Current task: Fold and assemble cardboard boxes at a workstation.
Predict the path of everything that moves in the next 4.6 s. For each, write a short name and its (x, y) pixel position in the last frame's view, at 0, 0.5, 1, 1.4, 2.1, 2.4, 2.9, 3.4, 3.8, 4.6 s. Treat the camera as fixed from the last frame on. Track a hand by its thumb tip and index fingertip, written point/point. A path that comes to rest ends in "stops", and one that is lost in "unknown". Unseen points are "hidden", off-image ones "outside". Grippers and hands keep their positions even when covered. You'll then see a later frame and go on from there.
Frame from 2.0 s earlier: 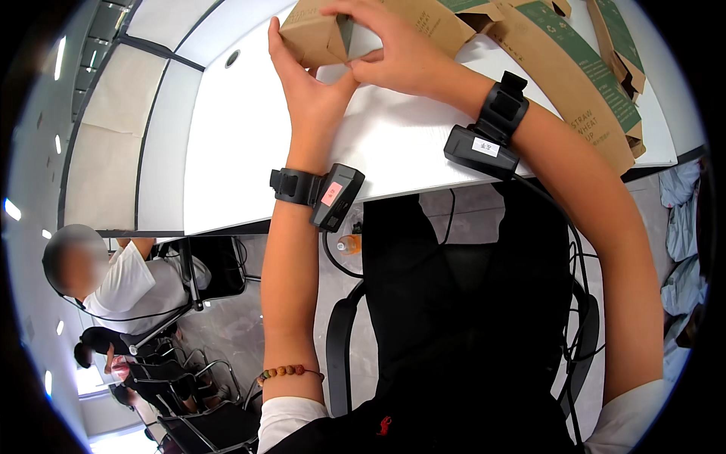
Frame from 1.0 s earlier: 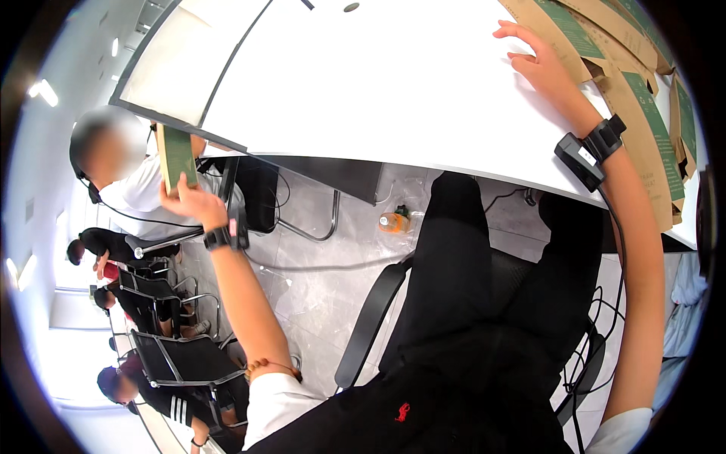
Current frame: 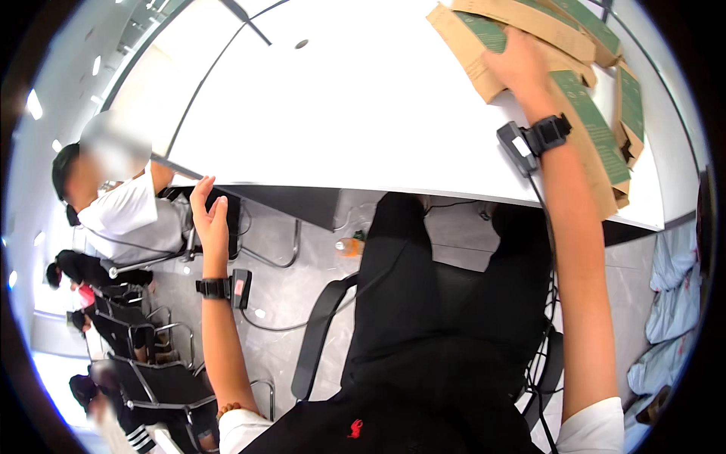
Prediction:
brown and green cardboard box: (476, 48) (400, 56) (390, 45) (395, 41) (392, 39) (395, 50) (419, 49) (401, 43) (377, 64) (418, 40)
left hand: (221, 197)/(211, 175) (417, 37)/(378, 46) (381, 52)/(372, 45) (399, 52)/(332, 12) (375, 75)/(342, 9) (413, 79)/(380, 15) (386, 54)/(395, 26) (403, 67)/(386, 25) (410, 77)/(386, 23) (424, 87)/(409, 31)
right hand: (491, 39)/(513, 21) (411, 70)/(433, 52) (405, 56)/(393, 41) (409, 58)/(396, 34) (411, 67)/(396, 25) (409, 79)/(402, 24) (430, 58)/(424, 28) (426, 54)/(438, 23) (419, 63)/(432, 19) (430, 56)/(423, 10)

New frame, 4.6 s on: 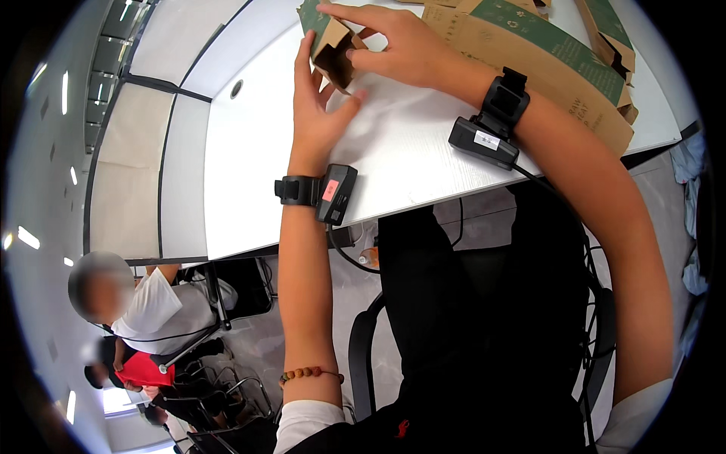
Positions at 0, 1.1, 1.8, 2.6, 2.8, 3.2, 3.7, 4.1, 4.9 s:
left hand: (362, 86)/(317, 34) (340, 64)/(313, 49) (346, 70)/(317, 46) (319, 67)/(312, 41) (305, 67)/(293, 45) (324, 61)/(287, 41) (322, 62)/(303, 40) (340, 69)/(313, 33) (333, 64)/(317, 43)
right hand: (351, 50)/(317, 5) (341, 58)/(331, 50) (350, 46)/(322, 32) (349, 43)/(325, 30) (345, 59)/(320, 37) (342, 77)/(317, 42) (346, 51)/(335, 41) (352, 54)/(340, 38) (347, 56)/(340, 17)

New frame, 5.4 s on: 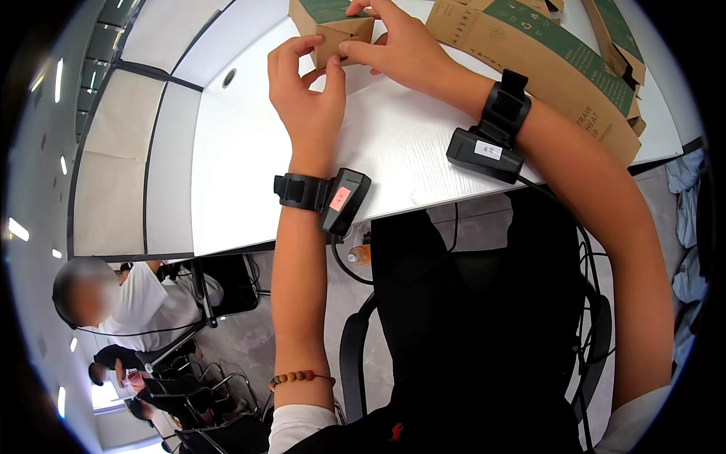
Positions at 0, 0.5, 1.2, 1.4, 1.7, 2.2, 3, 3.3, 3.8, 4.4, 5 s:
right hand: (344, 43)/(352, 13) (348, 45)/(350, 16) (348, 44)/(344, 12) (348, 44)/(346, 12) (348, 43)/(347, 14) (346, 42)/(341, 10) (347, 39)/(348, 11) (350, 37)/(351, 11) (354, 41)/(354, 17) (350, 39)/(349, 14) (360, 31)/(355, 10)

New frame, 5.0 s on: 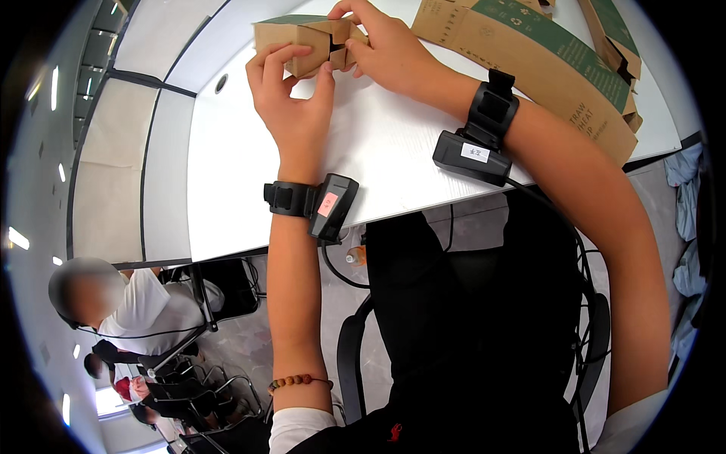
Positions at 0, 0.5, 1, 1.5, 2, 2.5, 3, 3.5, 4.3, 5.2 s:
brown and green cardboard box: (309, 41) (299, 39) (308, 35) (311, 31) (312, 32) (315, 31) (315, 33) (314, 34) (337, 13) (334, 30)
left hand: (330, 63)/(311, 45) (319, 60)/(299, 51) (327, 61)/(308, 51) (327, 59)/(308, 49) (329, 61)/(315, 46) (329, 62)/(318, 46) (327, 63)/(319, 46) (326, 66)/(317, 44) (324, 71)/(288, 40) (320, 64)/(307, 40)
right hand: (347, 34)/(341, 13) (330, 43)/(315, 21) (333, 46)/(327, 22) (333, 44)/(328, 18) (349, 40)/(341, 15) (346, 36)/(345, 15) (349, 34)/(349, 15) (351, 38)/(349, 19) (362, 29)/outside (356, 53)/(324, 32)

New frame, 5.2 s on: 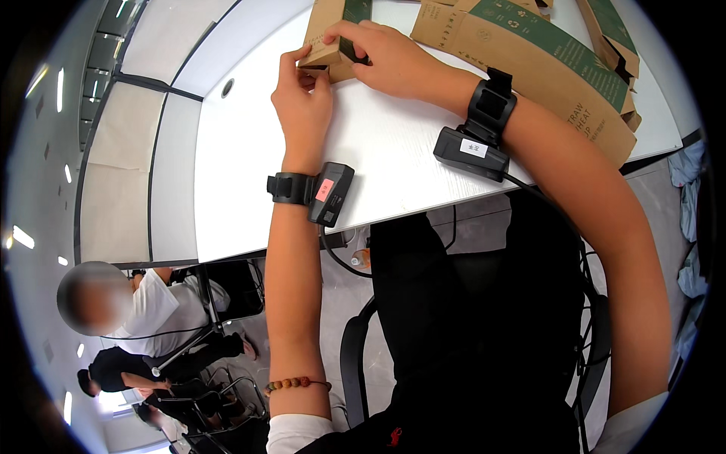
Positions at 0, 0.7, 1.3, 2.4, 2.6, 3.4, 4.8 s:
brown and green cardboard box: (336, 36) (337, 41) (320, 52) (300, 49) (229, 89) hidden hidden
flat brown and green cardboard box: (535, 65) (535, 65) (535, 65) (535, 65) (535, 65) (535, 65) (560, 89)
left hand: (322, 69)/(309, 46) (310, 66)/(307, 49) (293, 60)/(287, 53) (291, 58)/(313, 42) (207, 132)/(227, 106) (172, 270)/(164, 269) (449, 101)/(430, 54)
right hand: (358, 58)/(326, 38) (348, 29)/(365, 23) (328, 55)/(341, 46) (336, 20)/(329, 38) (342, 18)/(332, 48) (352, 30)/(355, 61) (454, 88)/(467, 39)

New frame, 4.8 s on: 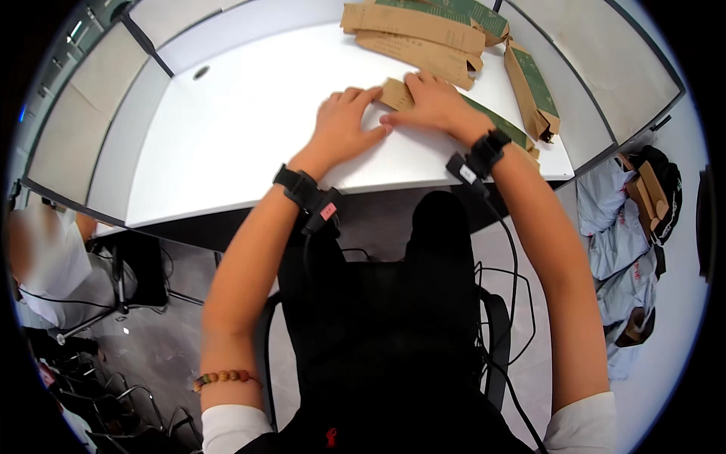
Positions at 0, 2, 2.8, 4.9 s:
flat brown and green cardboard box: (467, 117) (314, 72) (318, 69) (319, 68)
left hand: (382, 124)/(379, 86) (319, 51)/(328, 38) (300, 46)/(308, 38) (295, 48)/(303, 43)

